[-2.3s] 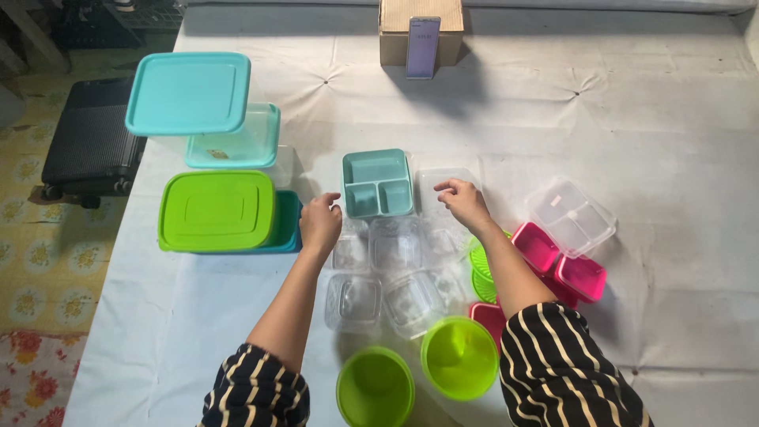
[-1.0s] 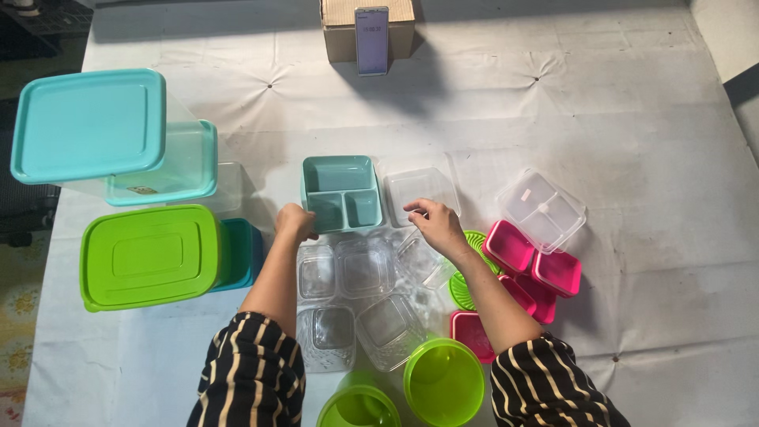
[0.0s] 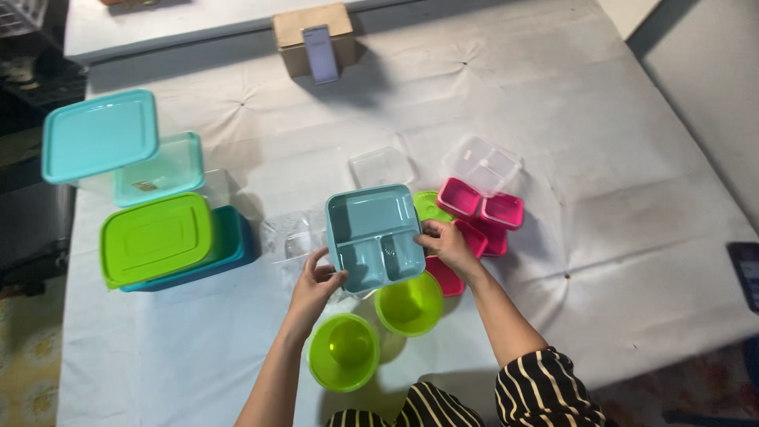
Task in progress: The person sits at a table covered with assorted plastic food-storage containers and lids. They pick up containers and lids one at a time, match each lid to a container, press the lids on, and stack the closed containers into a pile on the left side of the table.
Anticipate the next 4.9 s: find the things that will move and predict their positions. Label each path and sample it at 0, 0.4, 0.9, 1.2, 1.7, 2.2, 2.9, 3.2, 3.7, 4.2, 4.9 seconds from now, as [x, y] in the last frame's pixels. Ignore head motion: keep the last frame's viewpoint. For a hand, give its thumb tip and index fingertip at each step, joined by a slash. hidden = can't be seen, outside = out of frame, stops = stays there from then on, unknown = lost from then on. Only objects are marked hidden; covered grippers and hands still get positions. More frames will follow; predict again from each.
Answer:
teal three-compartment container: [375, 237] [392, 242] [391, 236] [391, 237] [390, 240] [379, 249] [370, 243] [372, 245] [375, 244] [376, 245] [383, 255]
clear divided lid with red label: [484, 166] [484, 166] [484, 166] [484, 166] [481, 154] [477, 166] [406, 229] [388, 239] [377, 245] [377, 246] [381, 257]
left hand: [345, 273]/[329, 249] [352, 252]/[359, 239] [358, 240]/[364, 232] [356, 239]/[361, 231] [354, 246]/[358, 237] [342, 266]/[341, 250] [332, 271]/[327, 253] [332, 269]/[323, 254] [330, 270]/[324, 250] [331, 269]/[326, 249] [351, 275]/[339, 250]
right hand: [415, 238]/[413, 237] [457, 227]/[451, 229] [487, 203]/[487, 192] [486, 195]/[486, 187] [494, 179]/[499, 174] [506, 196]/[512, 189] [452, 236]/[446, 227] [433, 248]/[431, 230] [423, 250]/[420, 241] stops

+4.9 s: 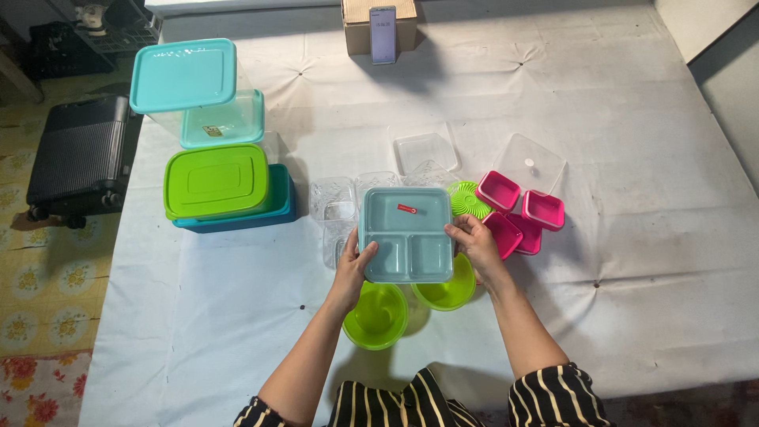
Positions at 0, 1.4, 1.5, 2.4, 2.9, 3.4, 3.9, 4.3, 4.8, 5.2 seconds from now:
teal three-compartment container: [406, 235] [411, 244] [411, 245] [409, 255] [401, 248] [403, 252] [413, 253] stops
clear divided lid with red label: [406, 234] [411, 243] [411, 244] [410, 254] [426, 278] [423, 257] [415, 252] stops
left hand: [375, 244]/[366, 221] [379, 242]/[383, 233] [377, 235]/[375, 224] [366, 220]/[371, 203] [351, 225]/[360, 215] [354, 224]/[362, 212] [364, 224]/[371, 212] [364, 223]/[370, 210] [368, 224]/[373, 210] [371, 223]/[369, 212]
right hand: [447, 227]/[449, 225] [460, 212]/[461, 216] [461, 213]/[460, 218] [446, 221]/[442, 211] [435, 224]/[436, 216] [450, 205]/[447, 206] stops

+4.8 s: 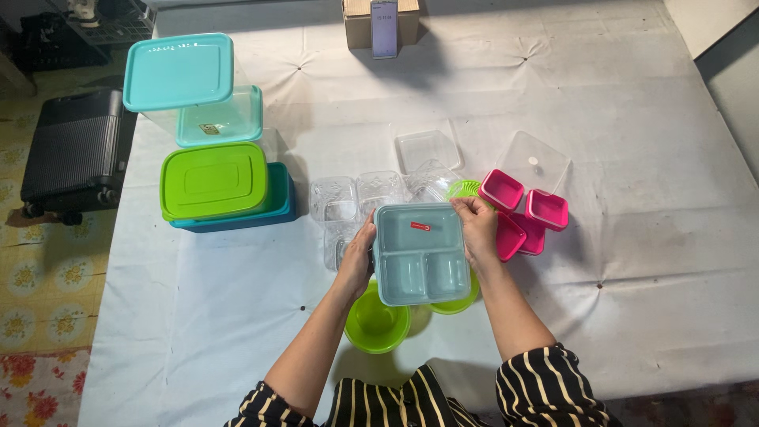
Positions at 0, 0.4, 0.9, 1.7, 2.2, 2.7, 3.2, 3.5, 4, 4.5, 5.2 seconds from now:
teal three-compartment container: [422, 254] [420, 255] [412, 255] [398, 216] [380, 205] [389, 223] [337, 206] [256, 199] [180, 153] [165, 76] [162, 64]
clear divided lid with red label: [422, 253] [420, 254] [412, 254] [398, 215] [380, 203] [389, 220] [336, 203] [255, 196] [177, 149] [162, 72] [159, 58]
left hand: [372, 225]/[376, 209] [374, 224]/[372, 212] [375, 226]/[371, 211] [365, 221]/[370, 223] [350, 213]/[358, 215] [346, 222]/[363, 227] [302, 244]/[293, 227] [223, 238]/[217, 223] [138, 192]/[136, 180] [123, 107]/[121, 101] [115, 114]/[106, 102]
right hand: [454, 199]/[453, 201] [453, 203]/[450, 203] [445, 206]/[444, 208] [439, 211]/[441, 220] [426, 226]/[431, 240] [429, 229]/[421, 215] [385, 219]/[385, 210] [306, 214]/[309, 201] [237, 172]/[246, 159] [220, 91]/[233, 79] [227, 97]/[237, 83]

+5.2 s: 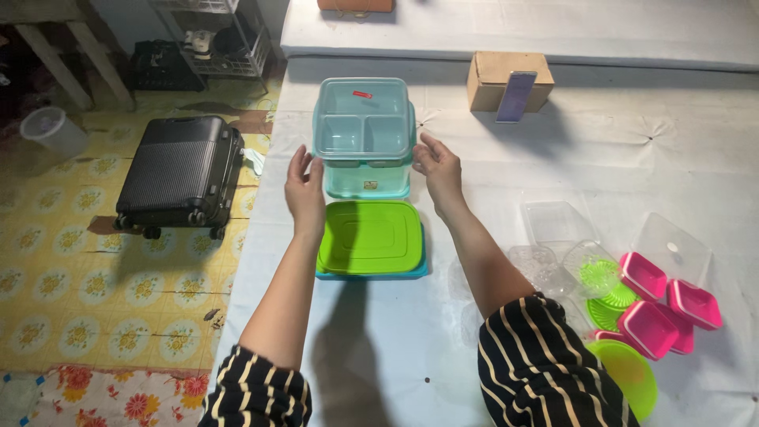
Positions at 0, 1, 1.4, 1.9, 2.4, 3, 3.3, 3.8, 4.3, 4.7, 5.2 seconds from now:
clear rectangular container: [557, 224] [557, 224] [557, 224] [557, 224] [596, 216] [662, 255] [651, 288] [635, 288] [637, 280] [635, 280] [630, 286]
clear lid with round sticker: [672, 249] [672, 249] [672, 249] [672, 249] [672, 249] [672, 249] [672, 249] [672, 249] [672, 249] [675, 231] [665, 258]
left hand: [318, 157]/[304, 143] [531, 299]/[533, 285] [560, 286]/[558, 271] [548, 283]/[546, 269] [548, 284]/[549, 270] [561, 277]/[553, 266] [577, 281]/[548, 262] [587, 284]/[574, 268] [589, 276]/[575, 262] [590, 275]/[574, 262] [587, 282]/[563, 267]
right hand: [419, 149]/[421, 134] [634, 275]/[623, 267] [627, 260]/[617, 254] [581, 246]/[573, 224] [596, 237]/[603, 236] [675, 280]/[680, 277] [674, 327]/[677, 317] [695, 288]/[693, 282] [679, 265]/[688, 263] [681, 262]/[683, 259] [708, 287]/[710, 285]

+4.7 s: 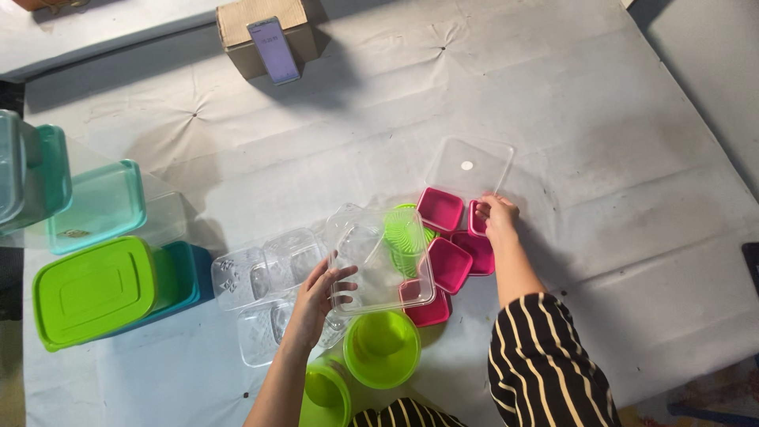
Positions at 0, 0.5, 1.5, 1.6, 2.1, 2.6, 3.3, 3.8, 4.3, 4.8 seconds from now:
clear rectangular container: [379, 259] [366, 272] [343, 305] [344, 303] [344, 314] [342, 334] [351, 333] [351, 331] [345, 343] [334, 304]
clear lid with round sticker: [468, 168] [391, 230] [357, 285] [352, 292] [350, 302] [346, 325] [356, 323] [354, 321] [349, 334] [337, 294]
left hand: [332, 270]/[335, 252] [319, 283]/[320, 264] [296, 326]/[296, 294] [293, 325]/[294, 292] [313, 326]/[297, 293] [290, 295]/[287, 273] [302, 304]/[306, 284] [306, 302]/[305, 281] [288, 293]/[309, 285] [296, 297]/[308, 298]
right hand: [483, 197]/[486, 192] [442, 245]/[442, 242] [404, 272]/[394, 252] [403, 274]/[394, 254] [399, 278]/[389, 264] [379, 295]/[376, 269] [386, 280]/[385, 250] [392, 275]/[383, 258] [381, 275]/[369, 275] [388, 265]/[382, 257]

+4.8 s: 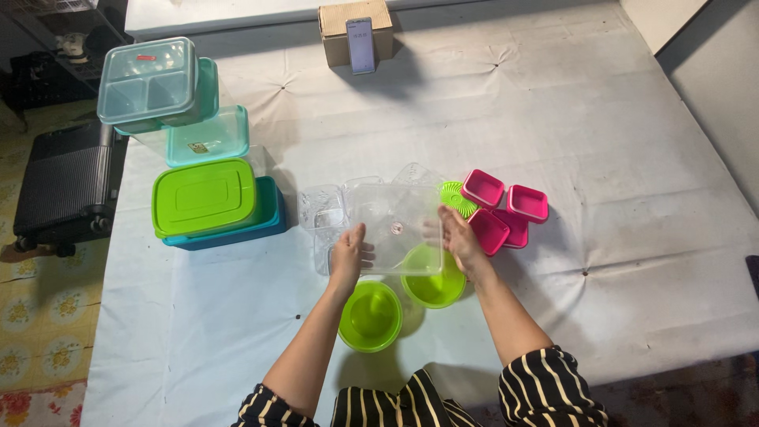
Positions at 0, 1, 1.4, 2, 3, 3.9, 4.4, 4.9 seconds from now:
clear rectangular container: [396, 231] [382, 208] [386, 206] [390, 216] [411, 263] [368, 229] [283, 217] [206, 203]
clear lid with round sticker: [396, 229] [380, 205] [385, 202] [390, 213] [412, 264] [368, 227] [282, 215] [205, 200]
left hand: [362, 225]/[367, 234] [344, 225]/[354, 234] [349, 226]/[359, 231] [355, 240]/[352, 228] [362, 222]/[375, 230] [332, 246]/[334, 241] [242, 255]/[239, 234] [167, 242]/[167, 231]
right hand: [444, 208]/[435, 208] [425, 231]/[416, 220] [429, 228]/[426, 214] [434, 235]/[428, 217] [443, 210]/[430, 217] [408, 225]/[407, 219] [327, 235]/[327, 215] [255, 219]/[258, 205]

